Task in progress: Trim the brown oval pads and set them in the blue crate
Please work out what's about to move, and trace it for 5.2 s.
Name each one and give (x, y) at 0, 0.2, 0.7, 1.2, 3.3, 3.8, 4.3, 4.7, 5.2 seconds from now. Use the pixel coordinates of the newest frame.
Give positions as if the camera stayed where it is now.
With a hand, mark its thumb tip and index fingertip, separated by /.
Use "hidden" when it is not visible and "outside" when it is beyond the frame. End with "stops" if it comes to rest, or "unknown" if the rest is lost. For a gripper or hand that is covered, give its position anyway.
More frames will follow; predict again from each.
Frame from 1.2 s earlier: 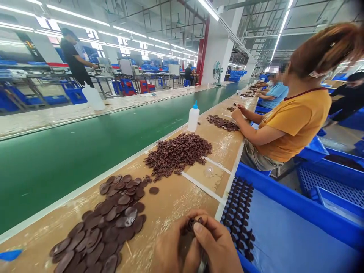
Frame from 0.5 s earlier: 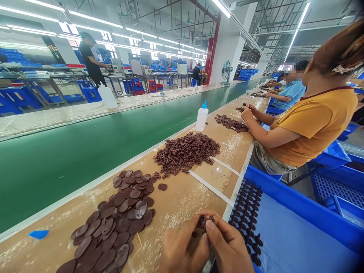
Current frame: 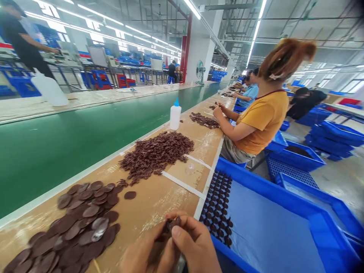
assembled brown plastic bug: (172, 224) (178, 224) (236, 215) (232, 216) hidden hidden hidden hidden hidden
brown plastic legged piece: hidden hidden hidden hidden (206, 145) (198, 172) (182, 228) (197, 168) (195, 167)
right hand: (173, 228)/(171, 233) (177, 228)/(177, 236) (234, 210)/(236, 216) (230, 213)/(231, 217) (199, 145)/(200, 146) (183, 234)/(184, 228) unknown

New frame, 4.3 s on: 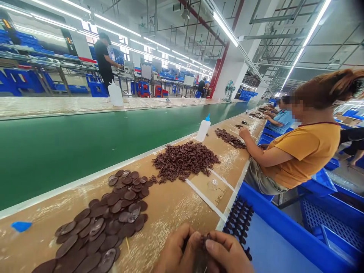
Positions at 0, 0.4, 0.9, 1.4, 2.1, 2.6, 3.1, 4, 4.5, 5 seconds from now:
brown plastic legged piece: (205, 241) (221, 185) (219, 184) (218, 185) (219, 182) (222, 183) (227, 185) (220, 211) (198, 221) (190, 221)
brown oval pad: (199, 244) hidden hidden hidden hidden hidden hidden hidden (183, 213) (183, 216)
left hand: (199, 231)/(193, 252) (197, 230)/(193, 253) (198, 235)/(196, 255) (198, 236)/(196, 257) (199, 234)/(190, 255) (199, 236)/(190, 257) (199, 236)/(192, 257) (195, 225)/(200, 222) (188, 215)/(186, 221) unknown

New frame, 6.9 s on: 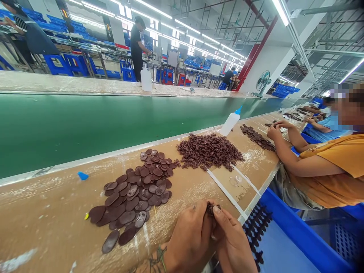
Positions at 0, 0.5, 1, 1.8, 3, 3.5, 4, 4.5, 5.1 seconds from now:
brown plastic legged piece: (213, 209) (214, 209) (214, 211) (218, 212) (275, 244) (268, 250) (264, 249) hidden hidden
brown oval pad: (209, 207) (210, 208) (209, 209) (214, 210) (274, 242) (267, 250) (263, 249) hidden hidden
left hand: (209, 213)/(214, 218) (210, 216)/(215, 220) (208, 215)/(212, 214) (215, 221)/(218, 206) (213, 224)/(211, 204) (215, 218)/(214, 214) (214, 217)/(214, 215) (195, 198)/(194, 197) (164, 184)/(166, 184)
right hand: (215, 209)/(208, 202) (217, 210)/(209, 203) (217, 210)/(211, 204) (221, 211)/(215, 207) (275, 241)/(272, 246) (266, 245)/(266, 250) (261, 245)/(261, 249) unknown

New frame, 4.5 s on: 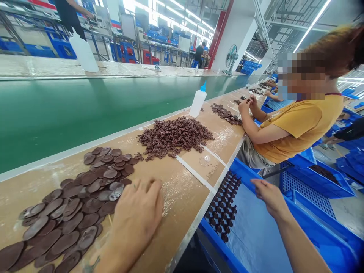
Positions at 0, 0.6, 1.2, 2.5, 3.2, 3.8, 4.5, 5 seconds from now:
brown plastic legged piece: hidden (205, 141) (207, 188) (224, 163) (212, 158) (211, 157) stops
left hand: (158, 192)/(158, 191) (118, 188)/(124, 186) (164, 189)/(168, 203) (185, 208)/(178, 223) (184, 211)/(182, 223) (184, 213)/(182, 222) stops

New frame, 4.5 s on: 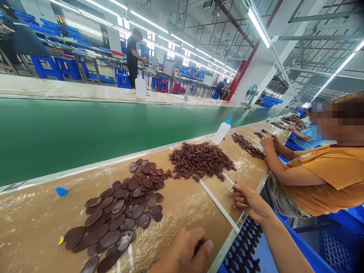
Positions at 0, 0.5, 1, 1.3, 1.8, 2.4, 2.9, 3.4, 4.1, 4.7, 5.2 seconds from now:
brown plastic legged piece: (234, 187) (235, 186) (240, 187) (257, 216) (246, 224) (217, 230) (203, 223) (197, 219) (197, 220) (199, 222) (200, 225)
brown oval pad: (198, 245) (199, 245) (200, 242) (200, 240) (198, 237) (201, 220) (194, 215) (192, 214) (193, 219) (195, 221) (196, 223)
left hand: (207, 244)/(206, 254) (207, 245)/(206, 254) (204, 247)/(211, 242) (206, 249)/(208, 248) (209, 243)/(210, 232) (202, 219)/(196, 225) (201, 216)/(197, 221) (197, 220)/(195, 223) (192, 227)/(197, 226) (193, 230)/(198, 226) (196, 230)/(200, 226)
right hand: (234, 185)/(239, 191) (235, 183)/(240, 190) (242, 185)/(245, 192) (262, 214)/(259, 223) (250, 220)/(247, 231) (217, 235)/(215, 233) (207, 224)/(203, 216) (198, 222)/(194, 220) (199, 223)/(195, 214) (200, 226)/(196, 218) (201, 226)/(198, 217)

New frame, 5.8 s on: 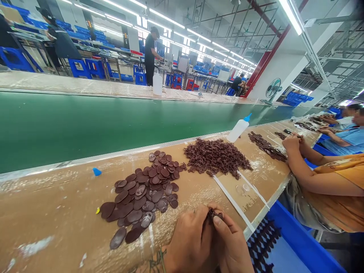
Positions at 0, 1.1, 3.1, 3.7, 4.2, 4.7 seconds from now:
brown plastic legged piece: (214, 215) (214, 214) (222, 213) (225, 213) (225, 215) (215, 217)
brown oval pad: (210, 214) (210, 212) (220, 211) (223, 212) (223, 213) (212, 215)
left hand: (210, 221)/(213, 222) (209, 218)/(216, 216) unknown
right hand: (215, 218)/(213, 210) (214, 218)/(211, 214) (228, 219)/(225, 217) (228, 220)/(224, 214) (228, 222)/(226, 216) (215, 219)/(214, 217)

